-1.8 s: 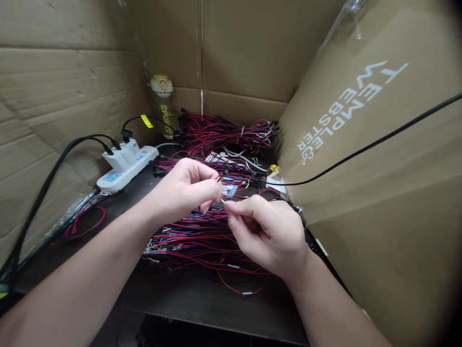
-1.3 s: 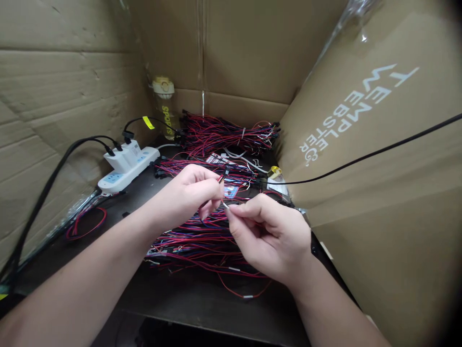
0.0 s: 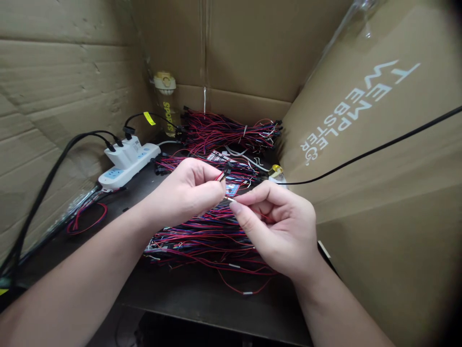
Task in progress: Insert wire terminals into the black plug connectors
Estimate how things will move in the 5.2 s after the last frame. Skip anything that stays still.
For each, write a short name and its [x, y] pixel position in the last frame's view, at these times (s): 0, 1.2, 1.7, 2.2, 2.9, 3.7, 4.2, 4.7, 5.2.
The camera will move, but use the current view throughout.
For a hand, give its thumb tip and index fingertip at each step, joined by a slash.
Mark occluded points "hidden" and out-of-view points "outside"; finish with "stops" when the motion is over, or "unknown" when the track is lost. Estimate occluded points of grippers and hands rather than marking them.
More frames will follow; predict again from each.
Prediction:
wire harness with black plug connector: [224, 179] [227, 174] [228, 174] [228, 175] [234, 176] [231, 179] [232, 179] [231, 180] [234, 186]
left hand: [223, 195]/[206, 203] [233, 187]/[224, 198] [235, 188]/[228, 198] [237, 188]/[228, 198] [236, 193]/[227, 203] [236, 194]/[221, 205] [234, 195]/[224, 206] [231, 195]/[224, 207] [225, 198]/[218, 211]
right hand: [231, 206]/[240, 212] [235, 197]/[245, 202] [234, 195]/[242, 199] [236, 194]/[242, 196] [239, 199]/[240, 211] [239, 202]/[242, 217] [237, 204]/[236, 216] [237, 202]/[240, 217] [236, 205]/[240, 221]

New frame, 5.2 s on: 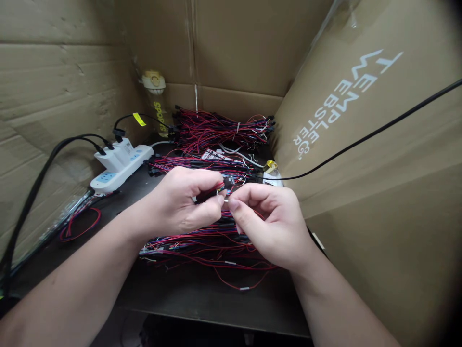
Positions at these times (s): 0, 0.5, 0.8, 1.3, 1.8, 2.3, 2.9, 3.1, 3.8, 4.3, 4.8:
left hand: [216, 196]/[209, 210] [222, 199]/[209, 212] [220, 201]/[207, 213] [221, 200]/[211, 209] [219, 190]/[210, 208] [217, 195]/[202, 208] [223, 194]/[211, 209] [225, 193]/[214, 210] [226, 192]/[213, 208] [222, 194]/[209, 209] [225, 197]/[212, 209]
right hand: [227, 203]/[231, 219] [224, 199]/[231, 221] [226, 201]/[229, 217] [223, 204]/[238, 224] [228, 199]/[231, 213] [227, 204]/[227, 216] [225, 205]/[225, 203] stops

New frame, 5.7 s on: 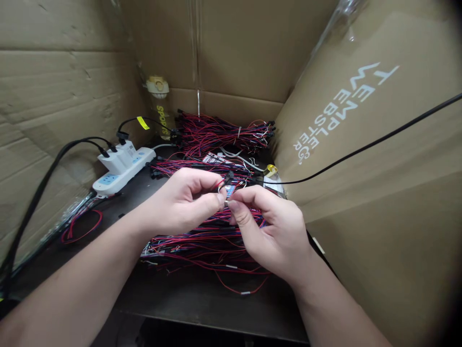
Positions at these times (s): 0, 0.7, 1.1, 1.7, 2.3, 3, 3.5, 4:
left hand: [226, 198]/[213, 212] [223, 201]/[221, 200] [230, 193]/[226, 201] [230, 189]/[218, 208] [228, 188]/[220, 205] [228, 188]/[222, 202] [226, 185]/[221, 199] [223, 185]/[219, 198]
right hand: [230, 203]/[228, 210] [231, 202]/[232, 207] [234, 198]/[234, 206] [236, 199]/[236, 204] [233, 201]/[235, 202] [235, 199]/[233, 198] [234, 198]/[232, 194] [233, 195]/[233, 188]

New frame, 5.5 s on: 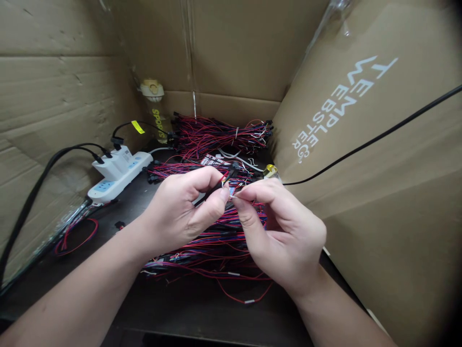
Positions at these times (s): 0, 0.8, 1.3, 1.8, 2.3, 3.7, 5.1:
wire harness with black plug connector: [227, 179] [227, 181] [228, 181] [229, 181] [223, 178] [194, 199] [212, 192]
left hand: [226, 190]/[219, 203] [221, 190]/[219, 203] [223, 191]/[216, 203] [224, 192]/[216, 204] [222, 190]/[220, 207] [235, 220]/[213, 228] [215, 211]/[207, 222]
right hand: [236, 203]/[235, 203] [235, 201]/[235, 201] [234, 202]/[233, 201] [234, 204]/[234, 206] [232, 204]/[231, 202] [239, 222]/[249, 238] [233, 210]/[231, 224]

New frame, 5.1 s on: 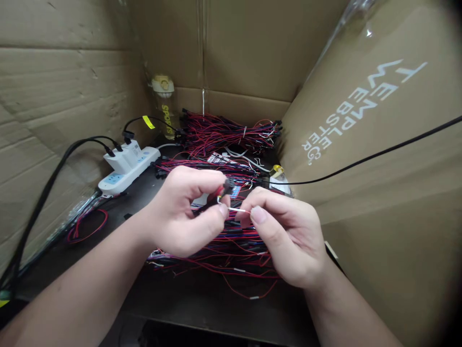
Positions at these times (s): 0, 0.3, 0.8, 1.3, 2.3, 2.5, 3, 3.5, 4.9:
wire harness with black plug connector: [224, 191] [229, 197] [232, 196] [235, 191] [235, 189] stops
left hand: [226, 210]/[219, 220] [229, 211]/[222, 221] [237, 217]/[227, 223] [235, 209]/[226, 218] [235, 210]/[230, 215] [235, 210]/[228, 216] [230, 205]/[225, 213] [232, 202]/[229, 213] [231, 206]/[223, 214]
right hand: [245, 210]/[242, 223] [243, 215]/[245, 225] [243, 218]/[244, 226] [246, 220]/[246, 227] [242, 210]/[246, 220] [242, 210]/[243, 220] [239, 207]/[240, 216] [241, 210]/[241, 216] [239, 212]/[242, 218]

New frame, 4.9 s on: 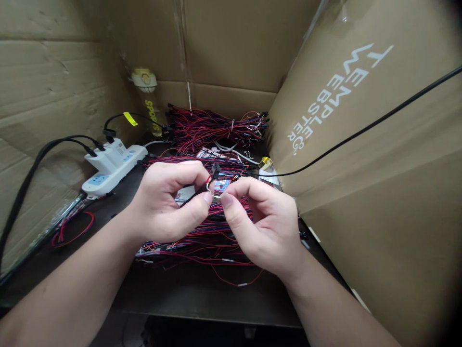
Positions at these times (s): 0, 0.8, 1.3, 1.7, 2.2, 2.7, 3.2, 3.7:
wire harness with black plug connector: [213, 178] [217, 179] [219, 181] [218, 179] [216, 178] [218, 179] [218, 180] [222, 184]

